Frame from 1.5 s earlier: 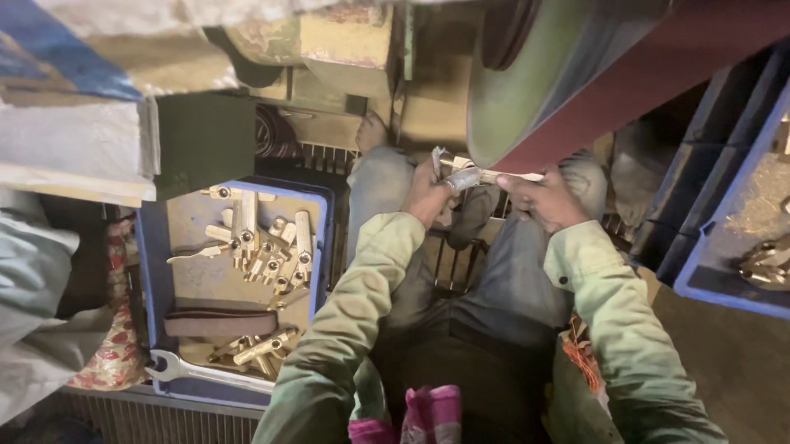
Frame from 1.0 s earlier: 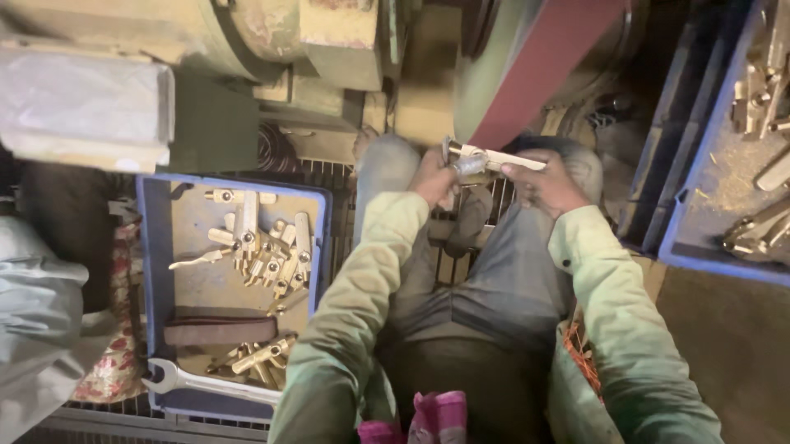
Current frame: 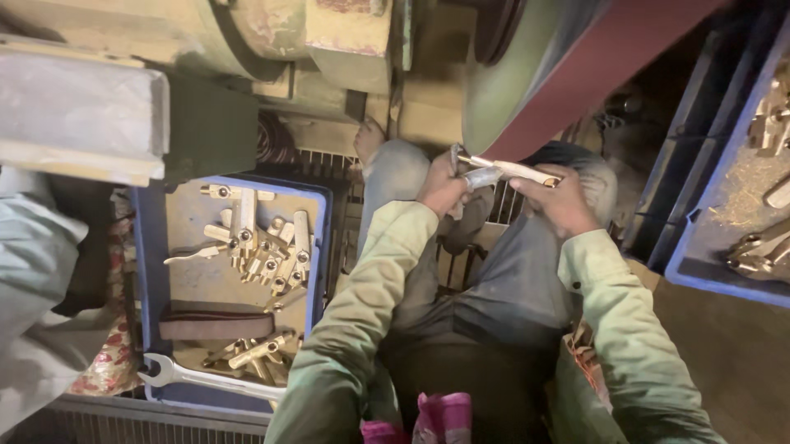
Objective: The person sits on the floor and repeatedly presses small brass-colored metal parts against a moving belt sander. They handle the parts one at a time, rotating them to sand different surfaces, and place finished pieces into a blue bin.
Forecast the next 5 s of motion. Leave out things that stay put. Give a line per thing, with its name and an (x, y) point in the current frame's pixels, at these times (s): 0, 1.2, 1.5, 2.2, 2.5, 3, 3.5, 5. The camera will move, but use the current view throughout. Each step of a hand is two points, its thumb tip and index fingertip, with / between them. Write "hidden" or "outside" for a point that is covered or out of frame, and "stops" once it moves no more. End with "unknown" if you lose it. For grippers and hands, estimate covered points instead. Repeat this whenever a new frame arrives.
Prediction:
brass lever handle: (509, 169) (503, 213) (466, 175) (449, 161) (454, 158) (452, 159) (449, 185) (442, 159)
gray cloth pad: (479, 178) (475, 246) (452, 207) (444, 173) (449, 171) (430, 192) (430, 222) (437, 170)
left hand: (470, 184)/(474, 166) (485, 253)/(487, 218) (460, 215)/(454, 191) (435, 172)/(444, 152) (433, 172)/(444, 146) (422, 194)/(427, 176) (438, 222)/(431, 188) (427, 172)/(436, 153)
right hand: (512, 183)/(513, 178) (519, 243)/(519, 226) (489, 193)/(497, 174) (480, 161)/(475, 157) (488, 154)/(482, 150) (482, 190)/(486, 169) (485, 205)/(479, 207) (477, 156)/(471, 148)

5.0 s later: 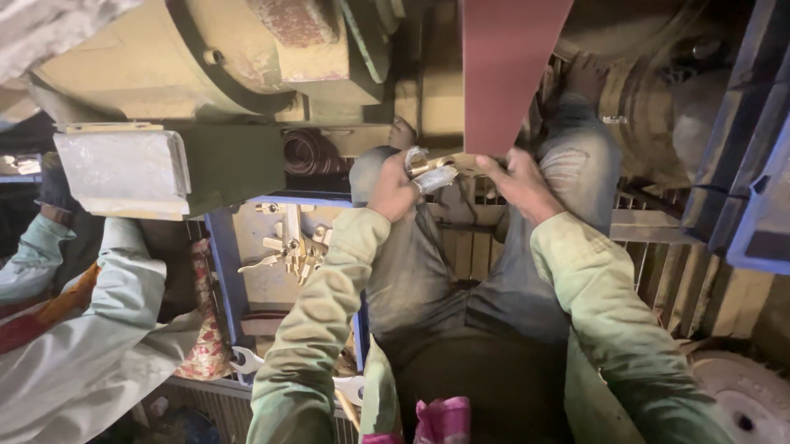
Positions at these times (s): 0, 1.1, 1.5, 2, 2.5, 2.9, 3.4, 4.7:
brass lever handle: (454, 162) (418, 165) (316, 224) stops
brass lever handle: hidden hidden hidden hidden hidden (496, 249) (485, 178) (475, 174)
gray cloth pad: (434, 179) (376, 222) (314, 297) (332, 236) (417, 256) (470, 256) (457, 195) (454, 194)
left hand: (423, 182)/(431, 162) (365, 208)/(378, 200) (308, 284)/(321, 283) (330, 232)/(336, 228) (410, 259)/(418, 241) (465, 260)/(470, 243) (460, 197)/(462, 192) (456, 195)/(454, 177)
right hand: (479, 158)/(475, 148) (531, 181)/(536, 165) outside outside unknown

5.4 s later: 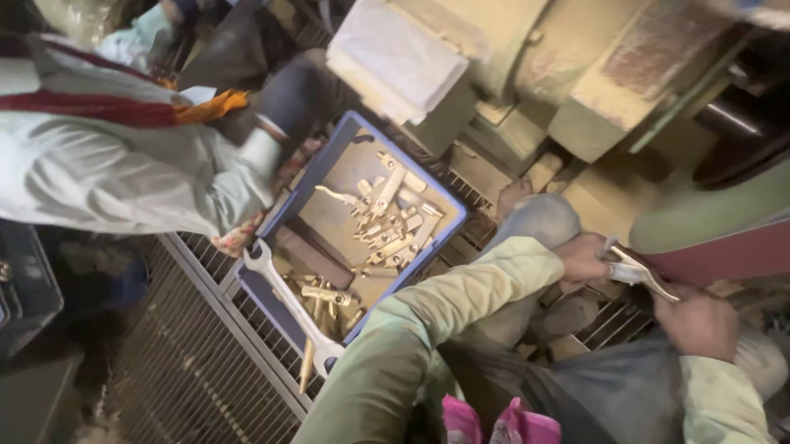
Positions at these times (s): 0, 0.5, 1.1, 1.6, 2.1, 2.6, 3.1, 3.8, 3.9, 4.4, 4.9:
brass lever handle: (643, 271) (659, 299) (673, 284) (672, 286) (665, 318) (664, 309) (677, 284) (676, 280) (680, 281) (638, 295) (633, 252)
gray cloth pad: (626, 273) (614, 280) (631, 273) (630, 272) (622, 301) (623, 293) (639, 273) (639, 270) (642, 271) (607, 296) (610, 255)
left hand: (611, 273)/(617, 265) (612, 277)/(630, 262) (623, 271)/(634, 260) (626, 268)/(633, 257) (630, 301)/(646, 275) (616, 290)/(633, 281) (625, 275)/(640, 262) (628, 270)/(636, 257) (630, 272)/(639, 260) (612, 302)/(626, 282) (601, 249)/(615, 236)
right hand: (656, 288)/(672, 296) (664, 325)/(671, 316) (677, 296)/(671, 290) (678, 290)/(677, 284) (666, 340)/(685, 331) (675, 346)/(679, 340) (680, 302)/(680, 301) (682, 292)/(680, 291) (685, 296)/(685, 302) (648, 312)/(662, 297) (645, 264)/(641, 258)

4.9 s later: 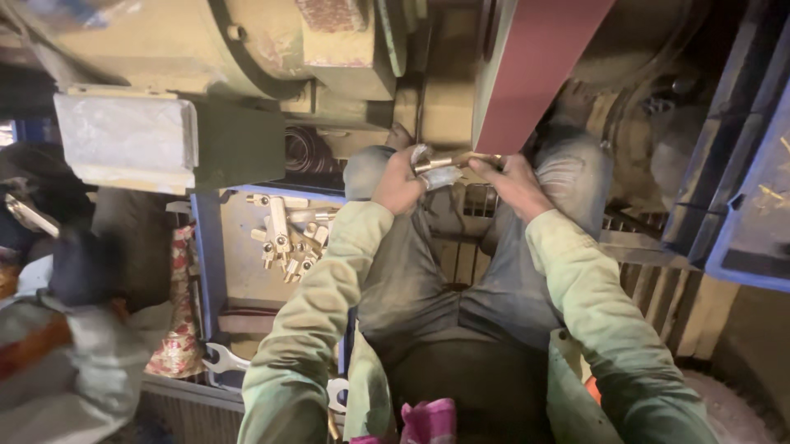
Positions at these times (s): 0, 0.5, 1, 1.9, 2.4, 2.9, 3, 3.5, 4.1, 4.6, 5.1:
brass lever handle: (457, 160) (465, 166) (455, 159) (444, 161) (436, 163) (449, 163) (451, 165) (444, 163) (322, 189) (285, 228) (285, 228)
gray cloth pad: (439, 178) (450, 172) (429, 194) (428, 180) (420, 174) (436, 170) (439, 170) (429, 175) (301, 238) (309, 269) (353, 237)
left hand: (428, 179)/(434, 158) (440, 172)/(444, 148) (433, 196)/(426, 177) (416, 182)/(422, 168) (406, 176)/(418, 160) (421, 175)/(430, 148) (423, 176)/(433, 151) (419, 179)/(424, 156) (303, 229)/(313, 220) (303, 249)/(325, 242) (355, 228)/(372, 217)
right hand: (472, 164)/(471, 158) (482, 157)/(481, 153) (466, 184)/(470, 167) (468, 162)/(460, 160) (463, 161)/(457, 159) (476, 158)/(472, 153) (478, 158)/(475, 153) (468, 162)/(463, 158) (717, 160)/(719, 166) outside outside

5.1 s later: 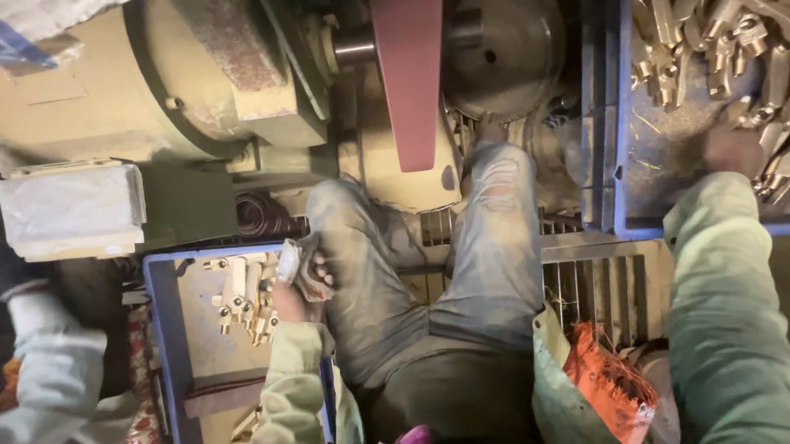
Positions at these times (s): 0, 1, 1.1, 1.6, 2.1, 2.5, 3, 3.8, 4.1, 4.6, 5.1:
brass lever handle: (741, 116) (424, 213) (424, 201) (410, 181) (414, 179) (406, 179) (410, 181) (413, 193) (424, 185) (419, 176) (418, 175)
gray cloth pad: (296, 263) (407, 229) (397, 218) (390, 193) (395, 191) (391, 194) (393, 192) (386, 212) (402, 196) (400, 189) (395, 190)
left hand: (296, 253)/(312, 242) (409, 229)/(404, 218) (404, 217)/(402, 209) (396, 188)/(400, 190) (396, 189)/(400, 196) (394, 193)/(395, 183) (394, 192)/(398, 190) (395, 204)/(387, 184) (393, 197)/(399, 187) (400, 189)/(399, 183) (396, 189)/(395, 184)
right hand: (737, 119)/(736, 125) (448, 219)/(447, 205) (443, 204)/(445, 193) (421, 185)/(433, 178) (423, 188)/(425, 173) (435, 178)/(433, 169) (422, 187)/(422, 172) (436, 199)/(431, 180) (434, 195)/(439, 197) (426, 179)/(425, 184) (422, 175)/(420, 175)

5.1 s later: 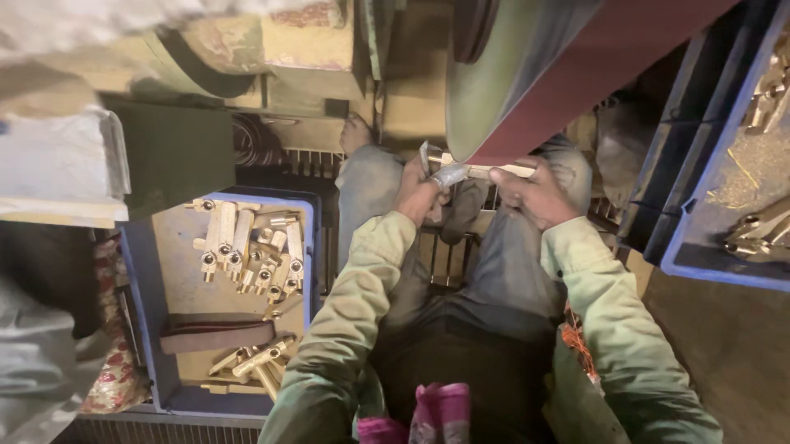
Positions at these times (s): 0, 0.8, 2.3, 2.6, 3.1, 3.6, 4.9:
brass lever handle: (484, 168) (488, 227) (500, 170) (472, 203) (442, 162) (456, 154) (440, 170)
gray cloth pad: (448, 175) (453, 235) (464, 183) (441, 230) (419, 182) (436, 169) (416, 191)
left hand: (451, 176)/(448, 168) (464, 240)/(460, 206) (461, 190)/(457, 170) (452, 236)/(449, 208) (410, 182)/(412, 153) (426, 172)/(434, 146) (408, 193)/(417, 172)
right hand: (494, 173)/(490, 171) (529, 233)/(508, 227) (511, 197)/(510, 186) (492, 211)/(492, 187) (459, 165)/(455, 158) (469, 156)/(463, 151) (459, 169)/(451, 164)

